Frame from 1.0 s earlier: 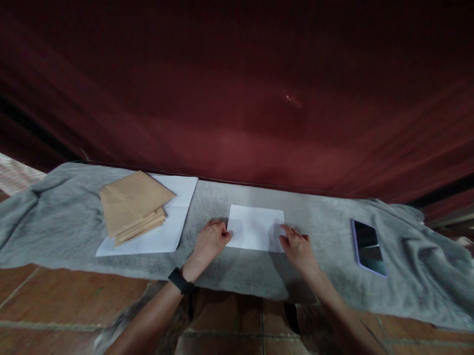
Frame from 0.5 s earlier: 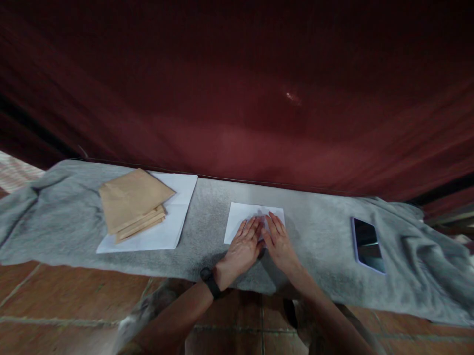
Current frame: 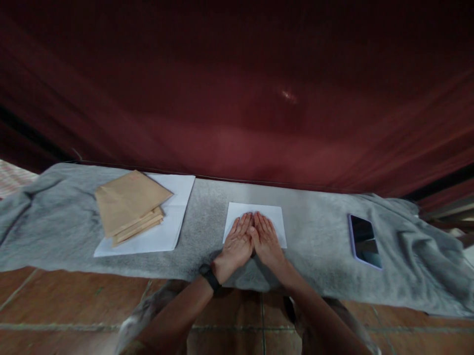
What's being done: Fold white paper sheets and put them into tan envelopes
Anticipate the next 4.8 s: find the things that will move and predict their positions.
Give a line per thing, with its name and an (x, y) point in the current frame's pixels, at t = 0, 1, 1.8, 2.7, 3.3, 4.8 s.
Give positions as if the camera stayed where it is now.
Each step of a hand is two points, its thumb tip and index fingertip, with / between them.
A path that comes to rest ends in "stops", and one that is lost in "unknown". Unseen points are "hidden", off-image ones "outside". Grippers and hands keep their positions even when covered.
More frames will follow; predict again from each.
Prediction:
left hand: (251, 236)/(256, 220) (237, 229)/(233, 213) (251, 233)/(254, 216) (243, 220)/(240, 205) (231, 222)/(225, 207) (247, 219)/(245, 205)
right hand: (252, 231)/(253, 216) (266, 234)/(272, 218) (259, 230)/(260, 214) (261, 221)/(268, 209) (273, 228)/(283, 214) (258, 220)/(262, 207)

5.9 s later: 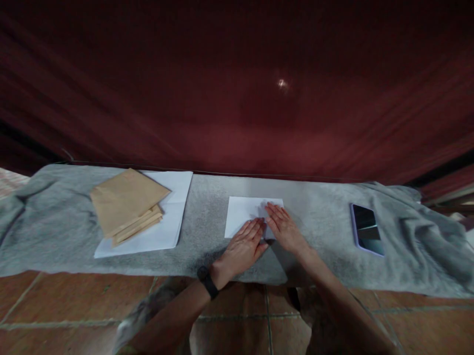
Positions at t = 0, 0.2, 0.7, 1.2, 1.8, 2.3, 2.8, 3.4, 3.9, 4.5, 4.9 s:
left hand: (266, 245)/(265, 227) (269, 256)/(268, 235) (277, 278)/(274, 244) (276, 271)/(275, 249) (265, 226)/(255, 209) (254, 218)/(246, 203) (243, 216)/(235, 202) (256, 228)/(258, 209) stops
right hand: (268, 221)/(264, 209) (260, 226)/(254, 215) (259, 215)/(257, 203) (260, 215)/(258, 201) (260, 214)/(258, 202) (265, 215)/(270, 202) (275, 221)/(282, 206) (255, 227)/(257, 209) (261, 229)/(262, 212) (277, 225)/(282, 209) (284, 220)/(289, 205)

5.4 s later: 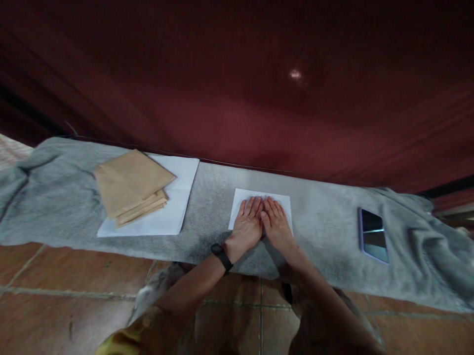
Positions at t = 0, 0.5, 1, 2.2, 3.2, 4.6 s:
left hand: (260, 219)/(265, 203) (257, 209)/(256, 195) (251, 208)/(245, 193) (265, 225)/(268, 208) (257, 215)/(255, 199) (258, 214)/(262, 200)
right hand: (264, 216)/(263, 201) (264, 211)/(267, 198) (272, 213)/(279, 199) (265, 219)/(265, 204) (270, 217)/(274, 202) (261, 212)/(262, 200)

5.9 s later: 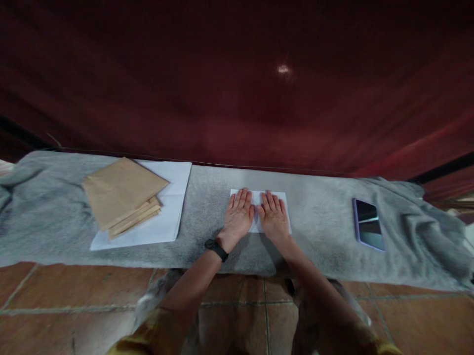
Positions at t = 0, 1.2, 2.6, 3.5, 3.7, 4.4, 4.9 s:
right hand: (260, 208)/(263, 195) (264, 215)/(267, 198) (284, 222)/(280, 208) (254, 224)/(256, 207) (257, 223)/(260, 206) (273, 221)/(277, 205) (277, 217)/(284, 200)

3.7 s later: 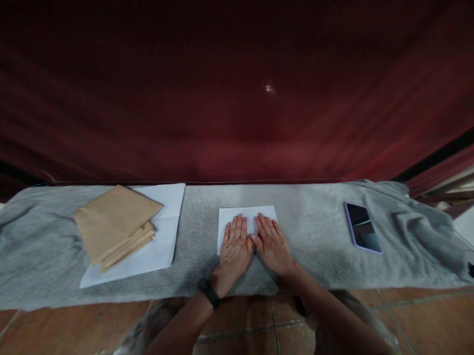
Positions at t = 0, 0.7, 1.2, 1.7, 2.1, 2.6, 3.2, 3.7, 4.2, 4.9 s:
left hand: (246, 239)/(246, 219) (243, 237)/(233, 219) (237, 233)/(230, 217) (250, 232)/(251, 215) (253, 231)/(254, 216) (250, 225)/(247, 211) (235, 223)/(228, 209) (243, 224)/(239, 209) (247, 224)/(247, 210) (241, 224)/(237, 209)
right hand: (254, 238)/(256, 220) (270, 234)/(273, 217) (274, 230)/(279, 212) (253, 229)/(251, 214) (254, 226)/(253, 212) (258, 224)/(260, 209) (266, 225)/(273, 209) (261, 222)/(265, 206) (249, 222)/(250, 210) (254, 222)/(259, 207)

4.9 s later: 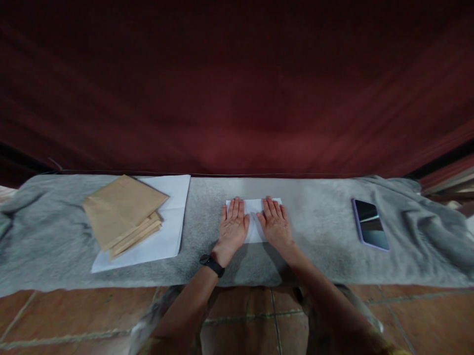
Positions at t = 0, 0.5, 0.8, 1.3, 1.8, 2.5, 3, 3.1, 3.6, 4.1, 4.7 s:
left hand: (246, 217)/(242, 202) (240, 219)/(235, 204) (235, 220)/(229, 205) (254, 239)/(258, 218) (262, 242)/(258, 221) (269, 247)/(260, 222) (259, 239)/(249, 218) (255, 236)/(245, 216) (253, 228)/(249, 210) (252, 221)/(252, 205) (247, 216)/(243, 201)
right hand: (259, 215)/(264, 201) (268, 217)/(274, 202) (276, 219)/(282, 203) (257, 234)/(257, 214) (267, 231)/(266, 214) (281, 227)/(279, 210) (286, 225)/(287, 209) (289, 224)/(289, 208) (269, 225)/(270, 206) (257, 220)/(255, 207) (258, 215)/(261, 201)

